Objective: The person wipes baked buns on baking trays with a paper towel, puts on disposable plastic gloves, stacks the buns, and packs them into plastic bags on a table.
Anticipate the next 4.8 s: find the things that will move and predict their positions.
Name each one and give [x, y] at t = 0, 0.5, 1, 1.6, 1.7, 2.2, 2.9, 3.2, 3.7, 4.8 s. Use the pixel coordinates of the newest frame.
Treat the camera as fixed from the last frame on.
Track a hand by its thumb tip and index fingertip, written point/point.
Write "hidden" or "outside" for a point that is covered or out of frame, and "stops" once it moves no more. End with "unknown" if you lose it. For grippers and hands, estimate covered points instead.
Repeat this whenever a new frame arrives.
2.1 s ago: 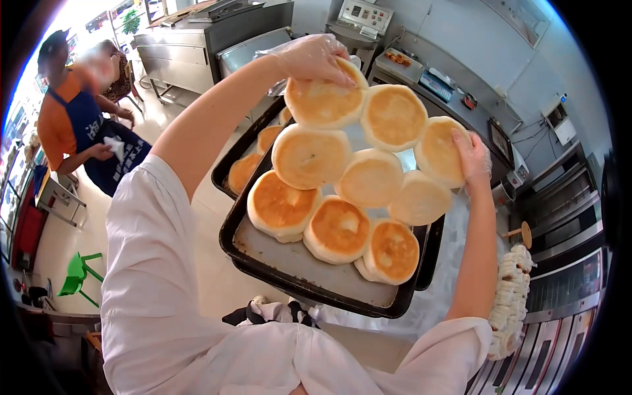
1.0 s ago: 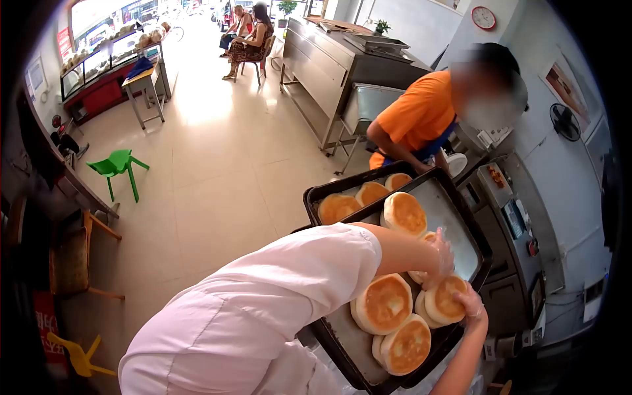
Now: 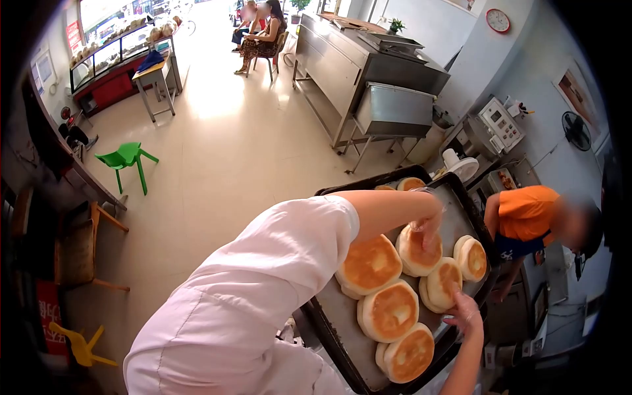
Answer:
stack of round buns: [433, 269] [452, 273] [453, 268] [446, 270] [444, 274] [486, 262] hidden hidden hidden [334, 367]
left hand: [427, 256]/[420, 243] [442, 264]/[463, 253] [438, 264]/[451, 262] [437, 259]/[449, 216] [440, 272]/[449, 231] [478, 250]/[469, 225] unknown
right hand: [454, 288]/[450, 295] [460, 298]/[481, 287] [449, 286]/[463, 272] [456, 288]/[475, 291] [449, 288]/[462, 290] [478, 293]/[503, 290] [460, 242]/[492, 224] [458, 262]/[490, 243] [506, 254]/[494, 247] [384, 386]/[382, 361]

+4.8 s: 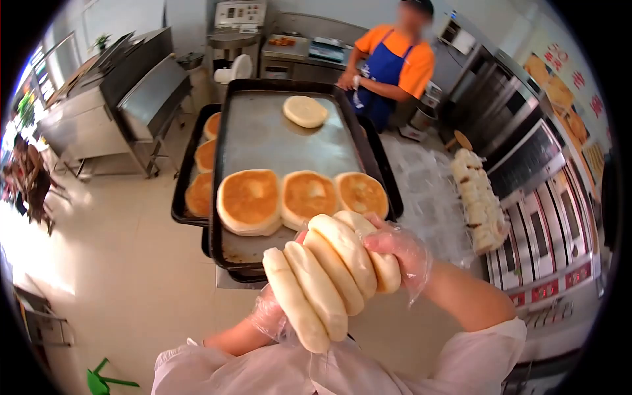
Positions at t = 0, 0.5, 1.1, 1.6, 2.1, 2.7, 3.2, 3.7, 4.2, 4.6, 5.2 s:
stack of round buns: [331, 275] [390, 297] [428, 260] [429, 190] [411, 192] [414, 190] [415, 188] [417, 188] [423, 183] stops
right hand: [370, 236]/[345, 228] [450, 283]/[430, 272] [465, 241]/[455, 239] [456, 175]/[445, 174] [432, 177]/[432, 173] [431, 181]/[436, 173] [428, 185]/[435, 172] [431, 183]/[439, 171] [439, 181]/[447, 166] [437, 195]/[437, 175] [338, 178]/[323, 168]

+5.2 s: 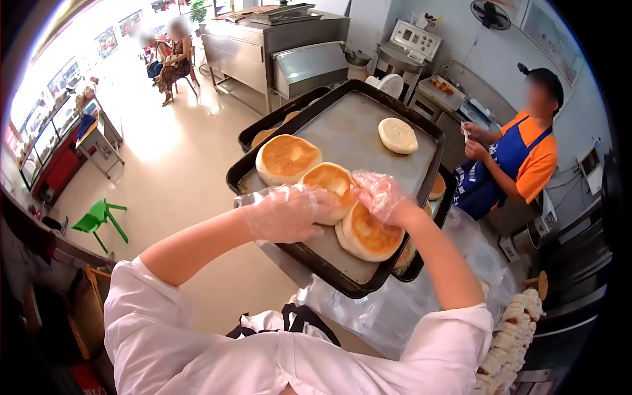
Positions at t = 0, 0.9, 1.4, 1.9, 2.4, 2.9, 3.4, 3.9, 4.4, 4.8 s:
stack of round buns: [308, 176] [305, 164] [317, 171] [317, 168] [327, 180] [330, 165] [327, 165] [321, 175] [327, 177] [336, 173]
pair of round buns: [371, 231] [369, 236] [385, 230] [380, 136] [360, 135] stops
left hand: [316, 233]/[334, 206] [345, 208]/[381, 180] [358, 201]/[367, 178] [333, 185]/[343, 154] [290, 167]/[300, 142] [316, 166]/[336, 149] [307, 161]/[312, 145] [290, 171]/[305, 149] [280, 150]/[279, 135] [275, 125]/[279, 125]
right hand: [362, 188]/[358, 173] [369, 208]/[359, 204] [403, 217]/[395, 205] [400, 128]/[389, 129] [353, 185]/[362, 184] [346, 178]/[349, 149] [337, 174]/[344, 156] [344, 187]/[349, 170] [373, 180]/[379, 169] [401, 165]/[386, 156]

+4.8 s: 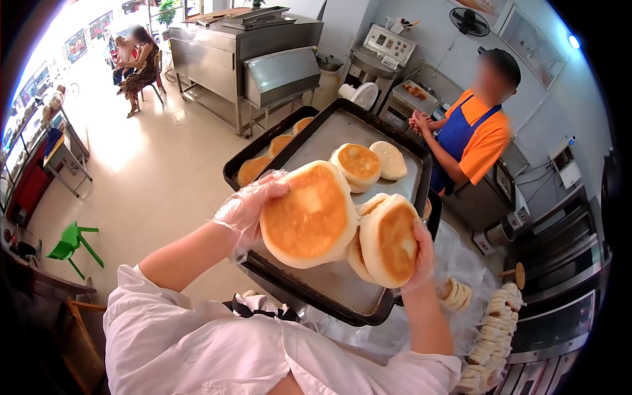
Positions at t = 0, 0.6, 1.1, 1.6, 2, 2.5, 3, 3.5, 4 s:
stack of round buns: [346, 225] [376, 224] [292, 237] [250, 254] [251, 252] [192, 261] [103, 326] [110, 376] [105, 355]
left hand: [288, 184]/[289, 180] [341, 188]/[350, 185] [300, 240]/[328, 235] [235, 231]/[270, 222] [221, 254]/[254, 243] [161, 270]/[191, 253] [107, 315]/[122, 299] [127, 363]/[109, 353] [135, 365]/[119, 344]
right hand: [415, 223]/[398, 211] [393, 212]/[373, 195] [350, 204]/[340, 188] [386, 156]/[390, 162] [404, 141]/[409, 140] [229, 239]/[232, 217] [108, 342]/[97, 307] unknown

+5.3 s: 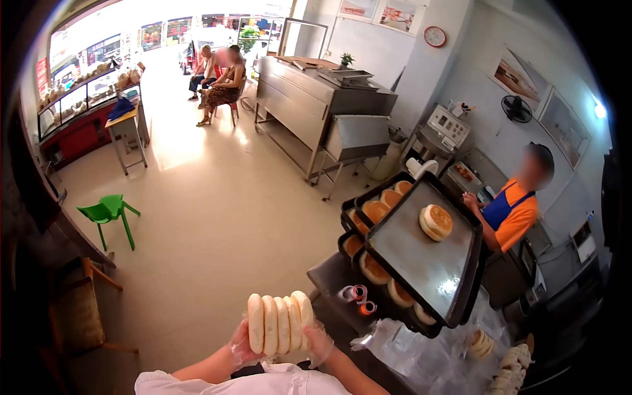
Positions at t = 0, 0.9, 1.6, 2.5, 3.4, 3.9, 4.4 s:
stack of round buns: [280, 323] outside outside [475, 378] [452, 393] [452, 393] [461, 391]
left hand: [253, 312]/[276, 315] outside/[388, 394] outside [471, 369]/[466, 369] [447, 391]/[436, 388] [444, 389]/[433, 387] [459, 392]/[457, 382]
right hand: [299, 328]/[296, 312] outside/[407, 392] outside [488, 382]/[487, 372] outside stops

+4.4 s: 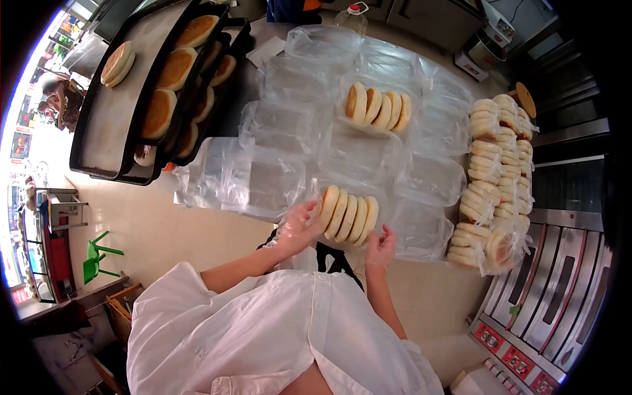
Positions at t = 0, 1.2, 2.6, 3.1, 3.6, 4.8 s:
stack of round buns: [348, 215] [333, 228] hidden hidden hidden hidden
left hand: [321, 224]/[315, 205] [283, 249]/[269, 223] unknown

